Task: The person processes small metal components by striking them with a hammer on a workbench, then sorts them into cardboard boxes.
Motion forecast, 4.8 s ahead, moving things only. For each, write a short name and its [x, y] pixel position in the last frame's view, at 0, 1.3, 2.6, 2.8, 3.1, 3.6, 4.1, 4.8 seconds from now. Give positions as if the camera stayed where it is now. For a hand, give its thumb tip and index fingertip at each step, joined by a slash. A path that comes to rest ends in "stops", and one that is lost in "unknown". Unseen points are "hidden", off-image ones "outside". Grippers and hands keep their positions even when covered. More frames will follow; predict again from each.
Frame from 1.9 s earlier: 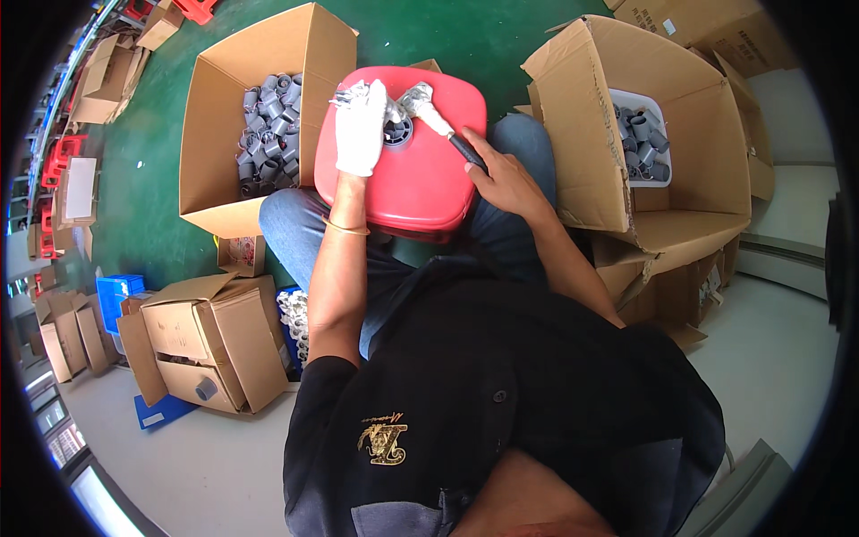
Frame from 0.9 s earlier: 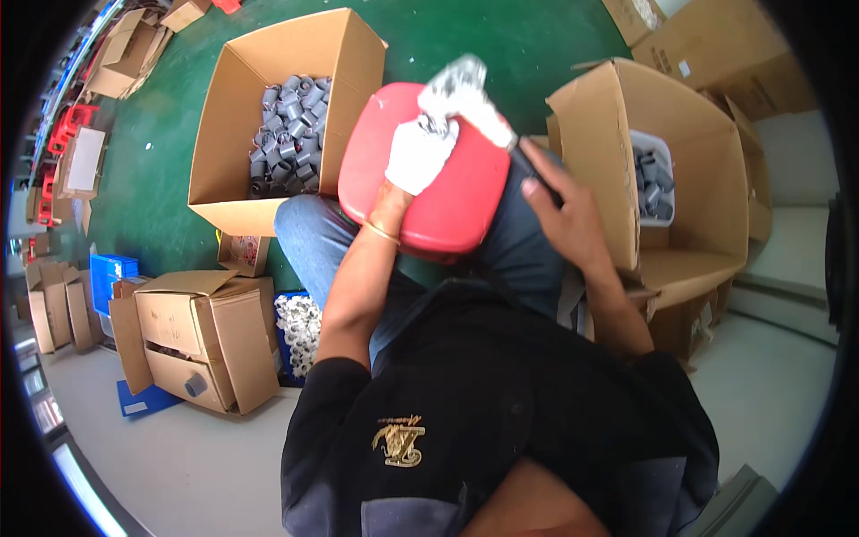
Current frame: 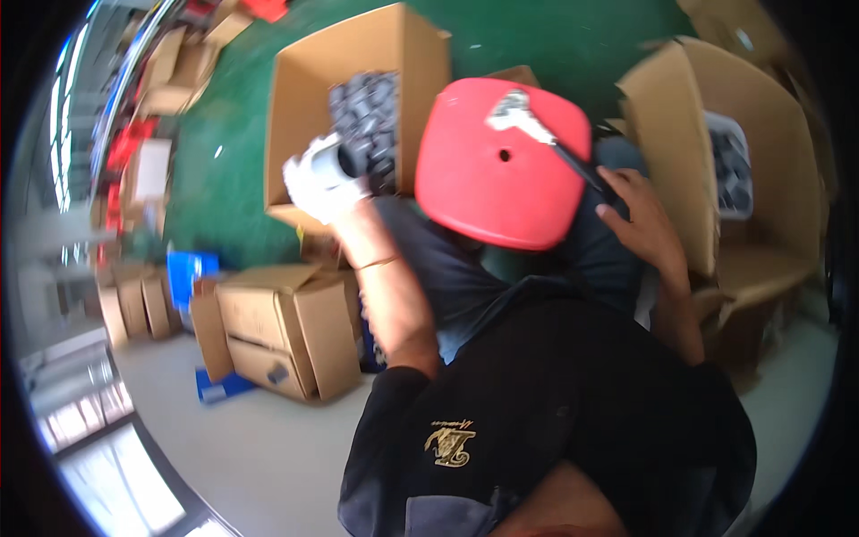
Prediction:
hammer with white-wrapped head and black grip: [553, 142] [536, 141] [536, 141] [533, 140] [530, 138] [579, 118] [591, 148] [561, 147]
gray cylindrical motor housing: hidden [692, 236] [493, 151] [493, 151] [495, 151] [474, 152] [478, 141] [490, 131]
left hand: [331, 143]/[332, 156] [300, 132]/[315, 129] [459, 107]/[473, 109] [469, 124]/[468, 108] [477, 129]/[479, 106] [423, 111]/[441, 125] [469, 119]/[465, 123] [505, 139]/[503, 128]
right hand: [608, 209]/[601, 172] [694, 246]/[693, 234] [521, 169]/[522, 116] [560, 169]/[565, 126] [563, 175]/[566, 137] [592, 166]/[587, 138] [605, 193]/[602, 159] [588, 205]/[577, 168]

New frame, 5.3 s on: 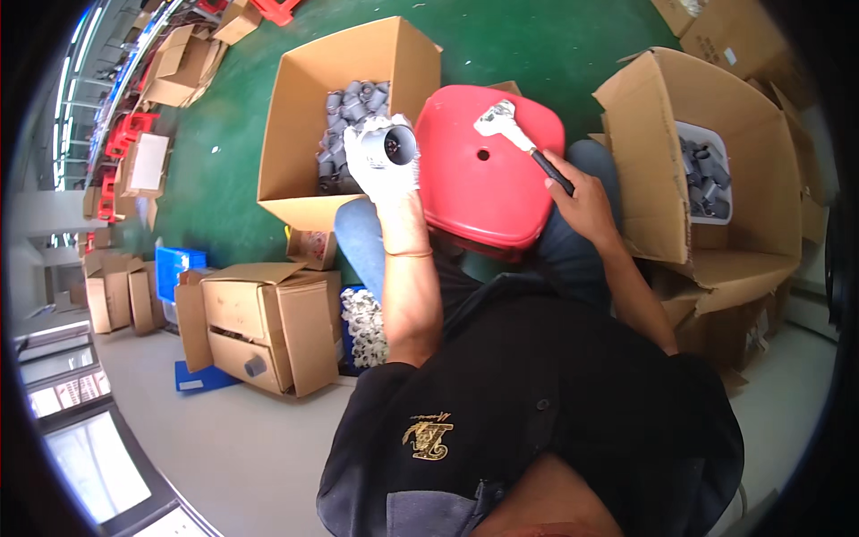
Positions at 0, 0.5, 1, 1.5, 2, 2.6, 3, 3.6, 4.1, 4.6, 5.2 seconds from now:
hammer with white-wrapped head and black grip: [533, 152] [520, 152] [520, 152] [520, 152] [520, 152] [520, 152] [520, 152] [520, 152] [518, 155] [515, 145] [515, 145]
thin metal punch: hidden hidden hidden hidden hidden hidden hidden [436, 136] [421, 137] [407, 138] hidden
gray cylindrical motor housing: [391, 146] [315, 152] hidden hidden hidden hidden hidden hidden hidden hidden hidden
gray cylindrical motor housing: hidden hidden hidden [643, 236] [657, 220] [671, 203] [527, 142] [482, 146] [477, 153] [476, 149] [515, 86]
left hand: [347, 129]/[357, 133] [322, 137]/[320, 137] [282, 110]/[273, 106] [266, 138]/[271, 143] [294, 129]/[304, 130] [304, 135]/[300, 134] [351, 118]/[345, 110] [415, 103]/[429, 108] [471, 130]/[472, 113] [362, 115]/[377, 119] [308, 159]/[318, 160]
right hand: [555, 184]/[550, 156] [581, 228]/[574, 192] [726, 194]/[720, 186] [659, 217]/[654, 217] [606, 251]/[610, 241] [675, 226]/[673, 213] [527, 169]/[522, 112] [523, 174]/[528, 130] [539, 185]/[542, 152] [485, 157]/[484, 124] [541, 67]/[495, 77]

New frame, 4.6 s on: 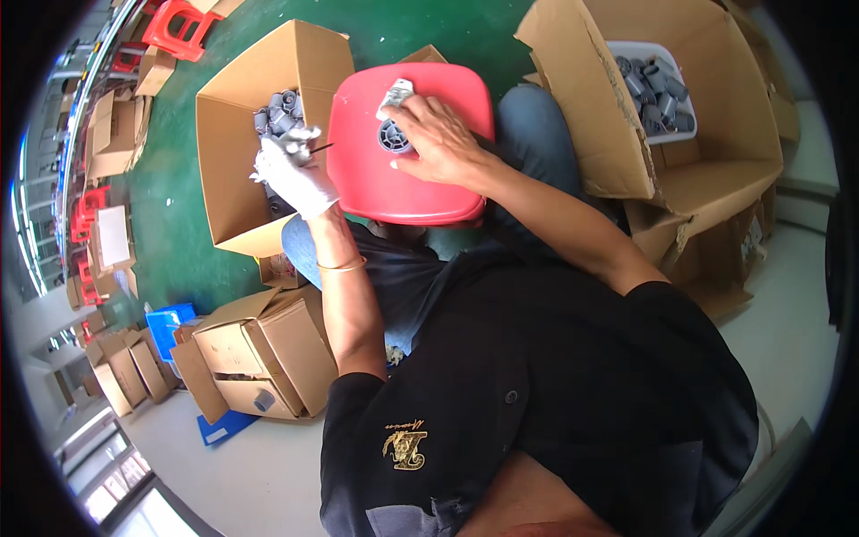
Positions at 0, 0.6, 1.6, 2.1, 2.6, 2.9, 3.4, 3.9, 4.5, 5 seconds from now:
hammer with white-wrapped head and black grip: [413, 110] [413, 110] [413, 110] [413, 110] [413, 110] [413, 110] [444, 123] [440, 125] [507, 108] [485, 111]
thin metal punch: [319, 149] hidden hidden hidden hidden [337, 164] hidden hidden hidden hidden
gray cylindrical motor housing: [395, 136] [414, 59] hidden hidden hidden hidden hidden hidden hidden hidden
gray cylindrical motor housing: hidden hidden hidden [659, 92] [437, 134] [399, 165] [398, 164] [403, 171] [385, 128] [399, 124]
left hand: [268, 143]/[285, 140] [240, 197]/[249, 194] [226, 194]/[241, 187] [235, 179]/[251, 176] [252, 169]/[261, 170] [291, 149]/[317, 155] [378, 147]/[377, 133] [404, 143]/[408, 135] [342, 95]/[364, 117] [393, 111]/[386, 107]
right hand: [407, 140]/[395, 107] [436, 30]/[391, 56] [667, 82]/[670, 90] [649, 95]/[662, 101] [464, 144]/[429, 112] [439, 181]/[397, 129] [497, 157]/[492, 107] [473, 148]/[466, 110] [517, 145]/[512, 118] [504, 142]/[490, 110]

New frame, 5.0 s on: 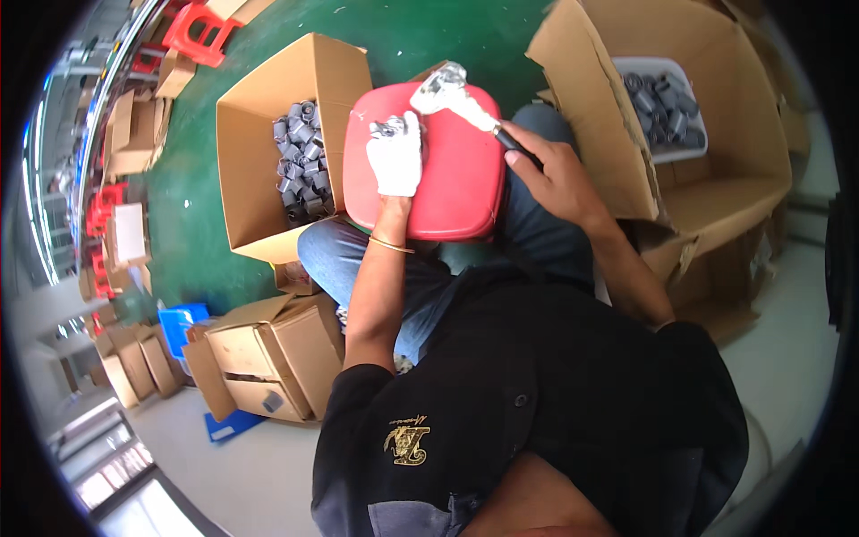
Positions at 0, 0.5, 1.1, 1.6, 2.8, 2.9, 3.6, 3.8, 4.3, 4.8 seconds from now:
hammer with white-wrapped head and black grip: [497, 129] [472, 117] [454, 126] [449, 135] [449, 135] [449, 135] [449, 135] [449, 135] [456, 135] [467, 122]
thin metal punch: hidden hidden hidden hidden hidden hidden [327, 171] [381, 150] hidden hidden
gray cylindrical motor housing: [415, 138] [415, 127] [285, 204] hidden hidden hidden hidden hidden hidden hidden
gray cylindrical motor housing: hidden hidden hidden hidden [621, 11] [599, 11] [414, 145] [409, 146] [409, 147] [417, 144]
left hand: [409, 126]/[402, 121] [430, 117]/[429, 116] [260, 197]/[261, 198] [216, 192]/[215, 189] [266, 174]/[272, 174] [276, 176]/[275, 179] [293, 154]/[309, 159] [348, 126]/[359, 136] [391, 126]/[388, 109] [422, 128]/[420, 118]
right hand: [515, 160]/[502, 128] [501, 147]/[480, 111] [485, 150]/[472, 122] [624, 142]/[611, 98] [603, 35]/outside [579, 41]/outside [433, 160]/[420, 106] [474, 157]/[473, 105] [490, 160]/[487, 128] [496, 147]/[491, 136]

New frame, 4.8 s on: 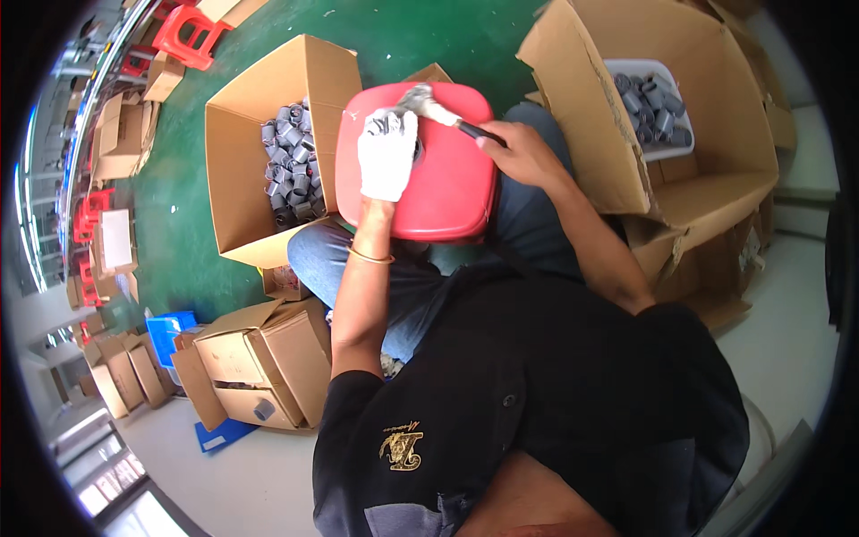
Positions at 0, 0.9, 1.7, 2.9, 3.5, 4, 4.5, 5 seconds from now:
hammer with white-wrapped head and black grip: [459, 124] [473, 103] [451, 126] stops
gray cylindrical motor housing: [409, 145] [352, 150] [251, 186] hidden hidden hidden hidden hidden
gray cylindrical motor housing: hidden hidden hidden [597, 128] [618, 65] [407, 157] [407, 162] [401, 145]
left hand: [414, 129]/[413, 119] [318, 128]/[332, 133] [245, 176]/[233, 187] [225, 184]/[241, 169] [244, 173]/[261, 164] [319, 153]/[352, 164] [380, 152]/[383, 148] [389, 135]/[387, 115]
right hand: [488, 148]/[483, 137] [506, 136]/[491, 101] [618, 153]/[604, 113] [598, 147]/[597, 140] [619, 90]/[619, 18] [424, 171]/[396, 118] [418, 179]/[396, 117] [408, 165]/[397, 94]

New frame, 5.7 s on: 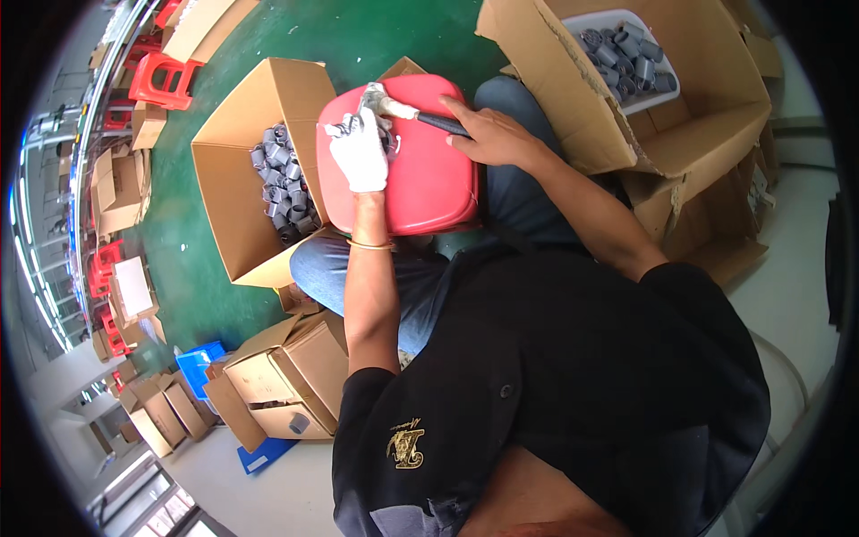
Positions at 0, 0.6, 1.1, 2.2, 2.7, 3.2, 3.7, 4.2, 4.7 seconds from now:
hammer with white-wrapped head and black grip: [419, 115] [422, 87] [439, 75] [426, 122] stops
left hand: [379, 124]/[377, 119] [387, 119]/[381, 113] [371, 121]/[376, 122] [219, 218]/[231, 212] [228, 211]/[242, 198] [234, 206]/[231, 208] [225, 215]/[228, 212] [237, 206]/[231, 203] [214, 204]/[231, 193]
right hand: [462, 139]/[450, 106] [477, 145]/[445, 85] [482, 122]/[468, 84] [671, 172]/[661, 150] unknown

